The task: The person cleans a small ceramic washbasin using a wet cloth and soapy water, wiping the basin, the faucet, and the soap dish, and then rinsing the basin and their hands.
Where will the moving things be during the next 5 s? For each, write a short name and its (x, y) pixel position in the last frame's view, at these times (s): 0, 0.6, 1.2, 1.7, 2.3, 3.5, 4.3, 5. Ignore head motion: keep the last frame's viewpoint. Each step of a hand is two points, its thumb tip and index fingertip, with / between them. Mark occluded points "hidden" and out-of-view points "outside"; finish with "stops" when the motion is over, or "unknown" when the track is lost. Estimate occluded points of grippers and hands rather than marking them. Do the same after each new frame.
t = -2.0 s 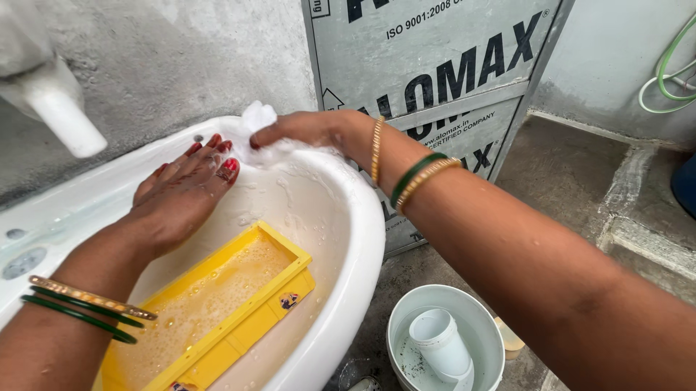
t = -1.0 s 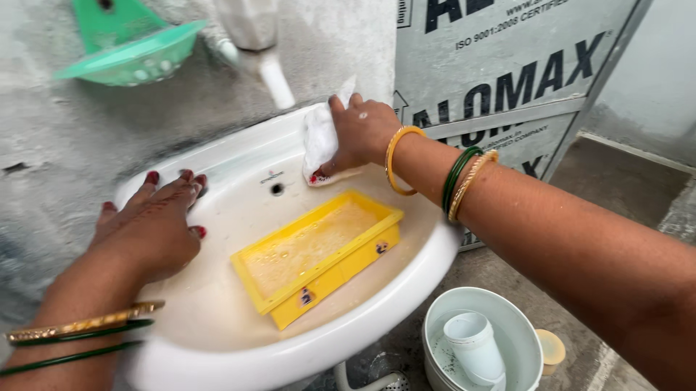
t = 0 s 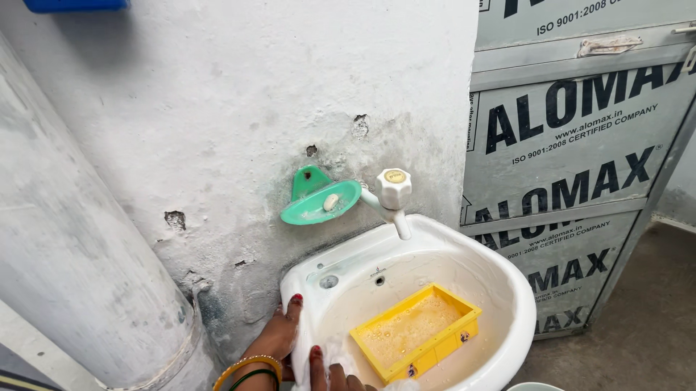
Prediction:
white cloth: (339, 361) (409, 383) (440, 373) (428, 384) (488, 339) (485, 262) (379, 278) (438, 281)
yellow plastic tray: (415, 331) (415, 331) (415, 331) (415, 331) (412, 325) (378, 313) (362, 318) (340, 281)
left hand: (296, 297)/(283, 304) (314, 302)/(287, 322) (314, 311)/(280, 308) (328, 357)/(283, 311) (379, 332)/(353, 315) (337, 325)/(305, 322) (336, 318)/(313, 299) (306, 306)/(282, 301)
right hand: (290, 386)/(310, 338) outside/(400, 378) outside/(423, 374) outside (458, 338)/(456, 342) (484, 278)/(447, 243) (384, 279)/(396, 270) (437, 276)/(445, 267)

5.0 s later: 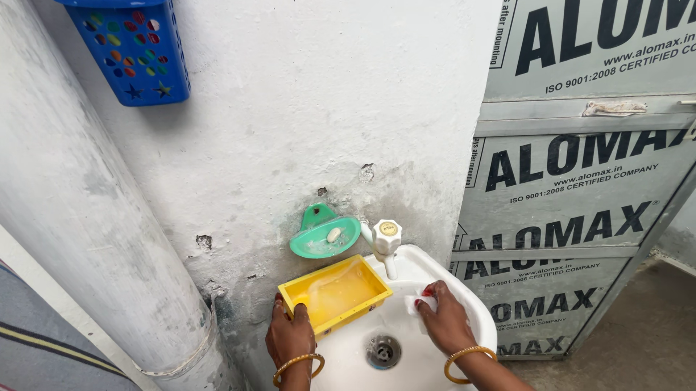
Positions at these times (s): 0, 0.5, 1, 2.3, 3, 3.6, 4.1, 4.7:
white cloth: (419, 306) (339, 349) (335, 355) (366, 330) (397, 326) (370, 346) (379, 345) (392, 330)
yellow plastic tray: (334, 294) (340, 292) (338, 288) (328, 288) (337, 287) (343, 281) stops
left hand: (302, 313)/(283, 304) (301, 299)/(279, 291) (298, 299)/(292, 288) (296, 306)/(286, 298) (342, 323)/(302, 295) (335, 311)/(309, 299) (337, 314)/(313, 309) (331, 314)/(313, 310)
right hand: (418, 303)/(428, 294) (334, 361)/(338, 338) (334, 366)/(335, 335) (361, 315)/(372, 311) (405, 358)/(403, 340) (389, 370)/(379, 371) (379, 380)/(373, 363) (405, 358)/(393, 351)

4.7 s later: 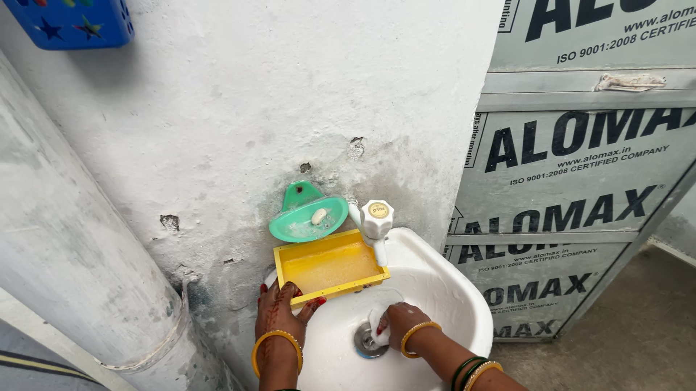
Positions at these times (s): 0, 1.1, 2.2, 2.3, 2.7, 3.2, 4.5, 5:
white cloth: (382, 317) (366, 335) (307, 274) (311, 265) (337, 275) (386, 317) hidden hidden
yellow plastic tray: (331, 267) (330, 269) (331, 270) (329, 270) (322, 278) (289, 301) (283, 306) (283, 238)
left hand: (316, 302)/(296, 297) (290, 288)/(296, 286) (324, 309)/(307, 295) (323, 306)/(306, 289) (321, 309)/(306, 296) (304, 334)/(277, 325) (278, 285)/(254, 277) (262, 235)/(235, 224)
right hand: (395, 347)/(382, 339) (385, 347)/(381, 345) (322, 290)/(319, 280) (322, 292)/(315, 284) (356, 299)/(337, 282) (395, 343)/(384, 324) unknown

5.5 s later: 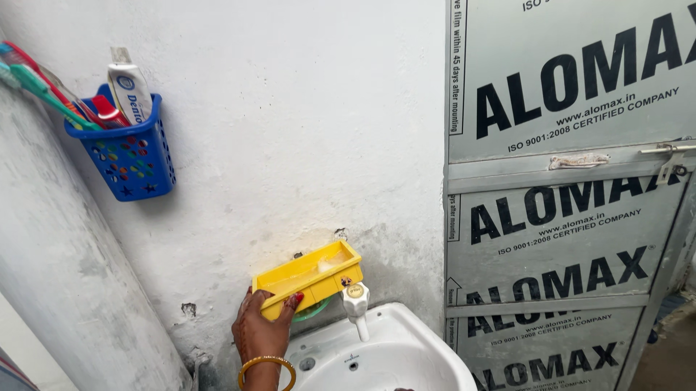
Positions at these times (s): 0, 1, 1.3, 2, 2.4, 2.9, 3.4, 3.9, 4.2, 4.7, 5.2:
white cloth: hidden (403, 366) outside hidden hidden outside outside outside outside outside (312, 338)
left hand: (293, 300)/(268, 300) (324, 386)/(306, 369) outside/(336, 386) outside outside outside outside outside outside outside (312, 370)/(312, 359)
right hand: outside outside/(400, 381) outside outside outside outside outside outside outside outside (327, 361)/(319, 350)

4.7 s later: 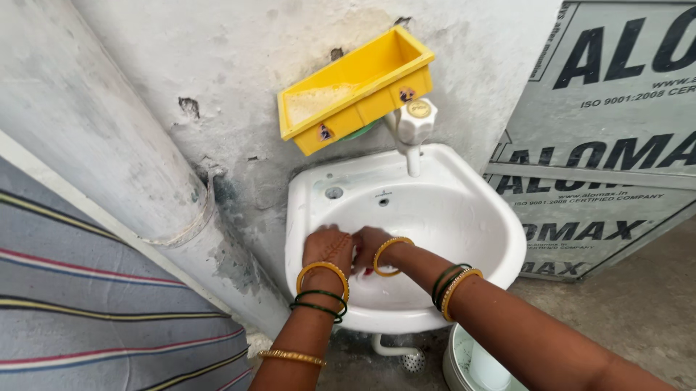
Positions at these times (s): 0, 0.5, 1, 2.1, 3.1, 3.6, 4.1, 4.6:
white cloth: (357, 261) (316, 178) (331, 176) (333, 167) (434, 146) (450, 144) (455, 151) (446, 149)
left hand: (346, 260)/(340, 251) (315, 211)/(316, 201) (329, 198)/(325, 191) (344, 201)/(328, 174) (434, 181)/(431, 158) (456, 167)/(458, 152) (462, 167)/(457, 150) (466, 155)/(464, 152)
right hand: (351, 272)/(350, 258) (332, 206)/(323, 193) (339, 205)/(330, 183) (351, 207)/(339, 176) (442, 183)/(441, 149) (462, 152)/(466, 150) (466, 168)/(463, 144) (460, 166)/(456, 172)

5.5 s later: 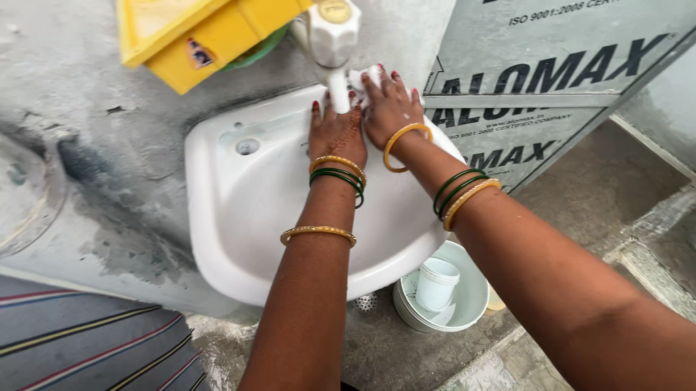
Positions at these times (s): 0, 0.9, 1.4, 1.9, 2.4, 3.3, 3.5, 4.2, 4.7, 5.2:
white cloth: (365, 81) (188, 156) (180, 188) (171, 202) (176, 138) (408, 95) (414, 94) (421, 122) (425, 118) (311, 104)
left hand: (359, 116)/(359, 89) (220, 176)/(184, 173) (236, 204)/(203, 206) (246, 234)/(194, 225) (233, 198)/(169, 153) (384, 140)/(383, 97) (394, 123)/(397, 87) (434, 114)/(429, 94) (433, 128)/(437, 107) (312, 130)/(311, 108)
right hand: (371, 107)/(367, 79) (201, 174)/(180, 157) (165, 203)/(173, 198) (181, 231)/(169, 224) (184, 164)/(176, 151) (391, 129)/(392, 93) (398, 116)/(416, 83) (420, 106)/(399, 124) (422, 128)/(421, 120) (306, 118)/(333, 77)

